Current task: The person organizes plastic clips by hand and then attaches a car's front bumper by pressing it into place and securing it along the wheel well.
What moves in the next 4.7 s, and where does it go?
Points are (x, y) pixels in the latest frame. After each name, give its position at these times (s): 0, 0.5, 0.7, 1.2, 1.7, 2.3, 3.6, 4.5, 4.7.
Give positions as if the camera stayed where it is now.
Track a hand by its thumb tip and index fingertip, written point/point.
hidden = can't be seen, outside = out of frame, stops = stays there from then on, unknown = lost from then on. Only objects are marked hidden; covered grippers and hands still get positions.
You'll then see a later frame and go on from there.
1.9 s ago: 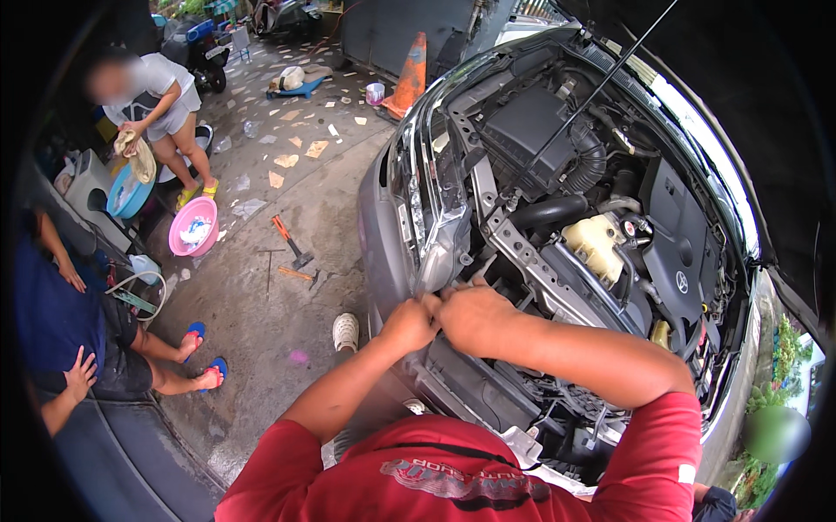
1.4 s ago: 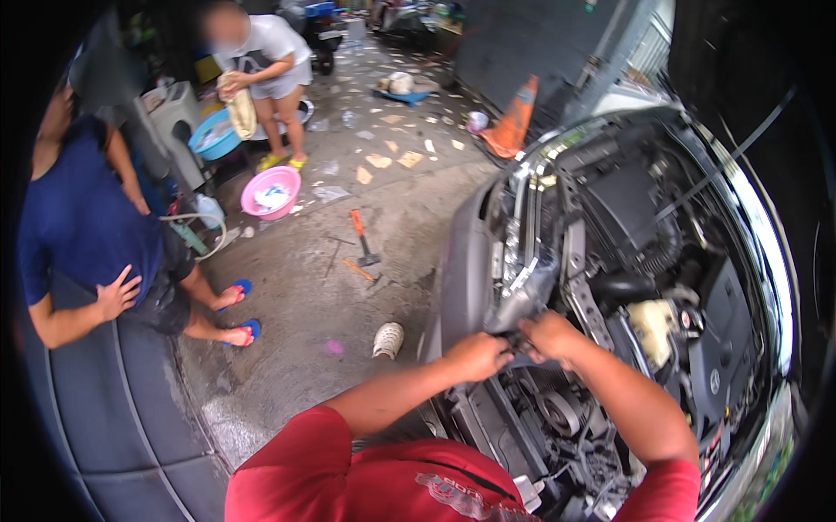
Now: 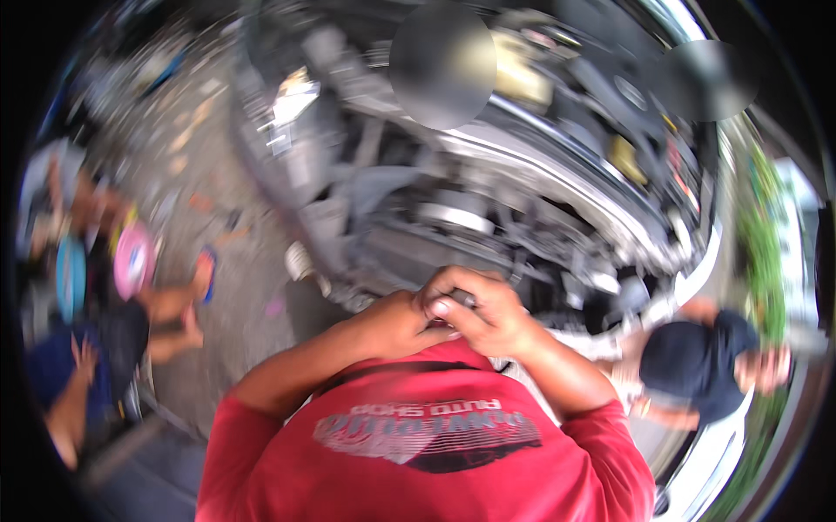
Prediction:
gray car front bumper: (307, 248) (502, 320) (502, 319) (487, 314) stops
slim metal hand tool: (457, 300) (597, 346) (628, 320) (627, 308) (648, 320) (645, 312) (641, 318) (641, 316) (638, 309)
left hand: (446, 337)/(445, 315) (406, 301)/(403, 299) (408, 298)/(405, 297) (385, 293)/(380, 291) (396, 286)/(392, 287) stops
right hand: (435, 300)/(434, 295) (590, 348)/(588, 343) (628, 321)/(629, 317) (629, 312)/(627, 310) (665, 312)/(667, 307) (656, 313)/(662, 304) (657, 311)/(656, 319) (655, 312)/(657, 322) (649, 308)/(652, 314)

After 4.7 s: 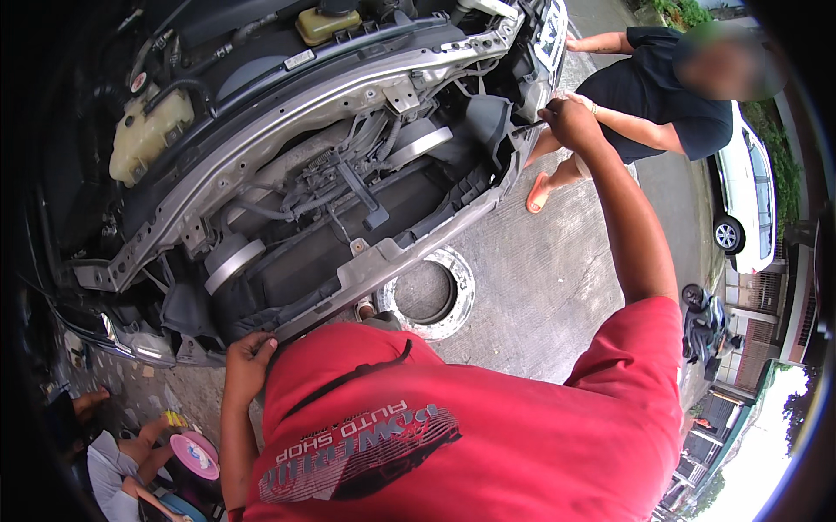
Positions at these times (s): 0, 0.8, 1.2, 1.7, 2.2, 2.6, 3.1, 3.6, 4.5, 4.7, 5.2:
gray car front bumper: (383, 264) (371, 260) (369, 262) (380, 260) (377, 263) (374, 265) (374, 263) (382, 261) (387, 264) (350, 296) (181, 328)
slim metal hand tool: (534, 124) (538, 130) (537, 124) (533, 130) (531, 129) (539, 134) (533, 125) (555, 131) (587, 142) (595, 102) (214, 485)
left hand: (273, 341)/(273, 340) (264, 334)/(264, 333) (267, 337)/(267, 335) (266, 341)/(267, 341) (263, 341)/(264, 339) (265, 341)/(265, 339) (260, 336)/(260, 334) (267, 344)/(267, 342) (263, 350)/(264, 346) (254, 372)/(258, 368) (179, 484)/(174, 474)
right hand: (544, 113)/(556, 116) (560, 132)/(557, 127) (551, 127)/(556, 124) (550, 123)/(553, 114) (552, 132)/(543, 120) (550, 137)/(552, 144) (539, 136)/(542, 136) (538, 130)/(543, 135) (565, 130)/(568, 122) (602, 126)/(596, 118) (195, 472)/(195, 471)

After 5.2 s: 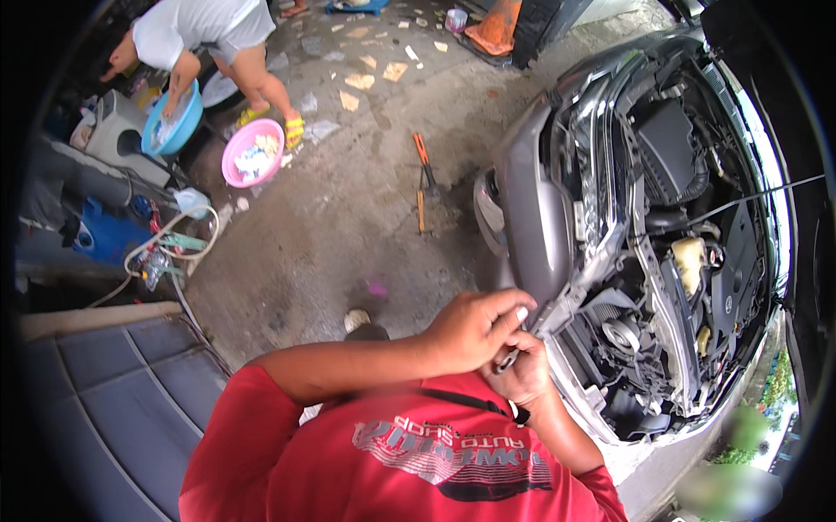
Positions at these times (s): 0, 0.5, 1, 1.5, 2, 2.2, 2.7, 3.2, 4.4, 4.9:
gray car front bumper: (533, 248) (533, 248) (533, 248) (533, 248) (533, 248) (533, 248) (475, 182) (474, 193) (498, 191) (520, 170)
slim metal hand tool: (509, 356) (486, 180) (522, 81) (463, 82) (433, 120) (427, 144) (438, 178) (445, 201) (442, 232) (386, 230)
left hand: (517, 312)/(525, 304) (469, 182)/(486, 168) (512, 43)/(527, 41) (504, 47)/(506, 52) (518, 85)/(520, 94) (517, 93)/(520, 102) (516, 104)/(520, 110) (516, 103)/(526, 114) (529, 97)/(532, 106) (533, 88)/(542, 104)
right hand: (519, 331)/(489, 313) (470, 176)/(442, 163) (501, 66)/(492, 60) (457, 64)/(458, 61) (432, 102)/(436, 99) (428, 126)/(433, 123) (443, 172)/(447, 171) (455, 211)/(455, 209) (455, 231)/(458, 236) (386, 219)/(382, 219)

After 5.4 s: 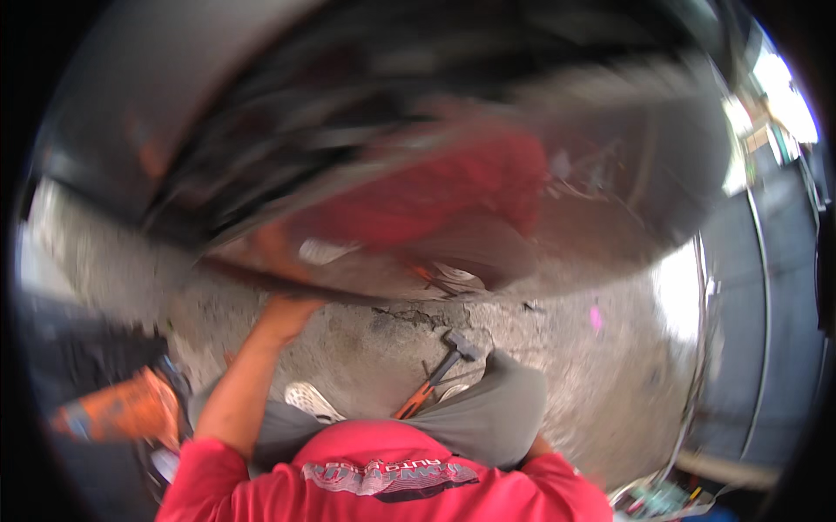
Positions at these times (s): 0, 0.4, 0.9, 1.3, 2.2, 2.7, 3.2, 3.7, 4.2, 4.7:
gray car front bumper: (483, 209) (586, 208) (625, 216) (613, 215) (635, 198) (639, 223) (639, 242) (634, 242) (649, 248) (648, 230)
slim metal hand tool: (546, 347) (565, 331) (452, 320) (457, 316) hidden hidden hidden hidden hidden hidden
left hand: (327, 299)/(325, 282) (406, 258)/(396, 238) (407, 241)/(411, 227) (393, 241)/(403, 231) (399, 234)/(402, 217) (405, 238)/(410, 221) (397, 245)/(409, 229) (368, 241)/(392, 230) (404, 254)/(414, 238) (401, 241)/(410, 237)
right hand: (500, 391)/(502, 394) (557, 342)/(561, 349) (452, 335)/(455, 332) (460, 319)/(458, 315) (498, 248)/(484, 240) (490, 251)/(475, 244) (463, 257)/(451, 251) (462, 256)/(451, 254) (468, 263)/(455, 261) (458, 266)/(446, 267)

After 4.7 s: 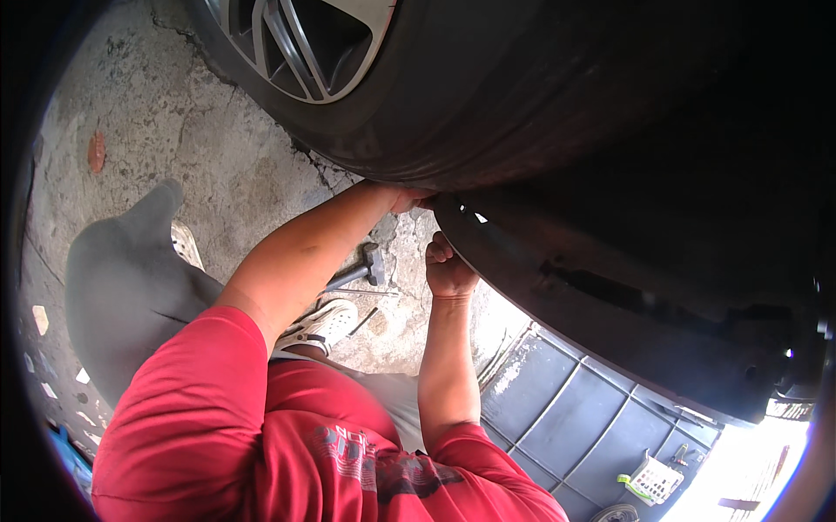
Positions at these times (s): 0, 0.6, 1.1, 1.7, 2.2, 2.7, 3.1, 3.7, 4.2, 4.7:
gray car front bumper: (588, 320) (584, 311) (568, 303) (567, 303) (577, 282) (590, 292) (584, 274) (560, 247) (605, 267) (637, 297)
left hand: (462, 173)/(465, 172) (458, 183)/(459, 174) (443, 186)/(455, 180) (448, 181)/(460, 189) (446, 177)/(457, 189) (456, 182)/(461, 191) (462, 185)/(462, 178) (634, 352)/(627, 206) (665, 329)/(600, 112) (702, 349)/(664, 155)
right hand: (481, 237)/(468, 226) (502, 240)/(492, 214) (503, 242)/(489, 215) (496, 243)/(484, 220) (496, 240)/(484, 220) (496, 239)/(484, 225) (493, 234)/(481, 219) (441, 223)/(437, 222) (455, 305)/(443, 304) (614, 319)/(621, 313)

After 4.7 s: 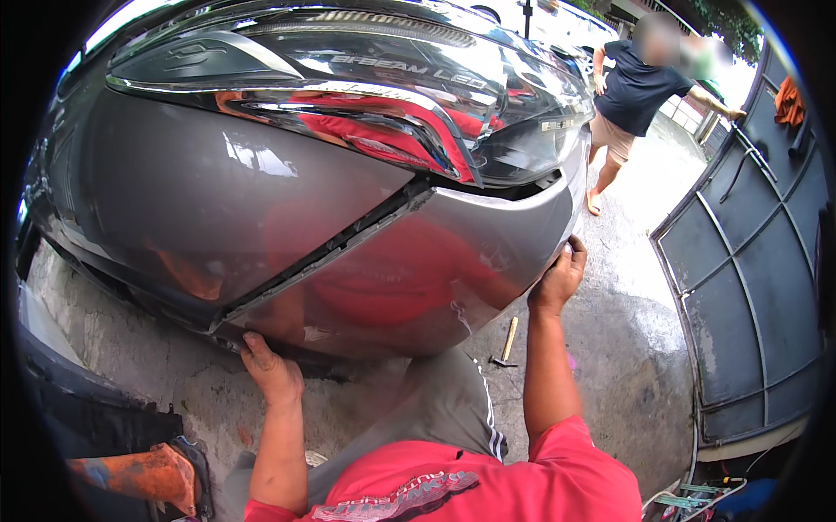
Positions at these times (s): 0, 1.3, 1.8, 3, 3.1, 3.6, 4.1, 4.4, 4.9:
gray car front bumper: (411, 274) (431, 277) (421, 289) (428, 276) (423, 273) (412, 270) (398, 277) (389, 284) (321, 308)
left hand: (246, 338)/(249, 310) (244, 339)/(248, 310) (230, 334)/(247, 304) (217, 329)/(232, 283) (219, 328)/(236, 288) (232, 331)/(245, 292) (240, 324)/(250, 295) (240, 325)/(252, 299) (302, 401)/(250, 391)
right hand: (567, 247)/(567, 235) (578, 235)/(577, 222) (578, 235)/(575, 222) (616, 188)/(613, 192) (624, 190)/(622, 183) (624, 205)/(615, 195) (586, 212)/(565, 208) (468, 397)/(448, 402) (382, 307)/(352, 299)

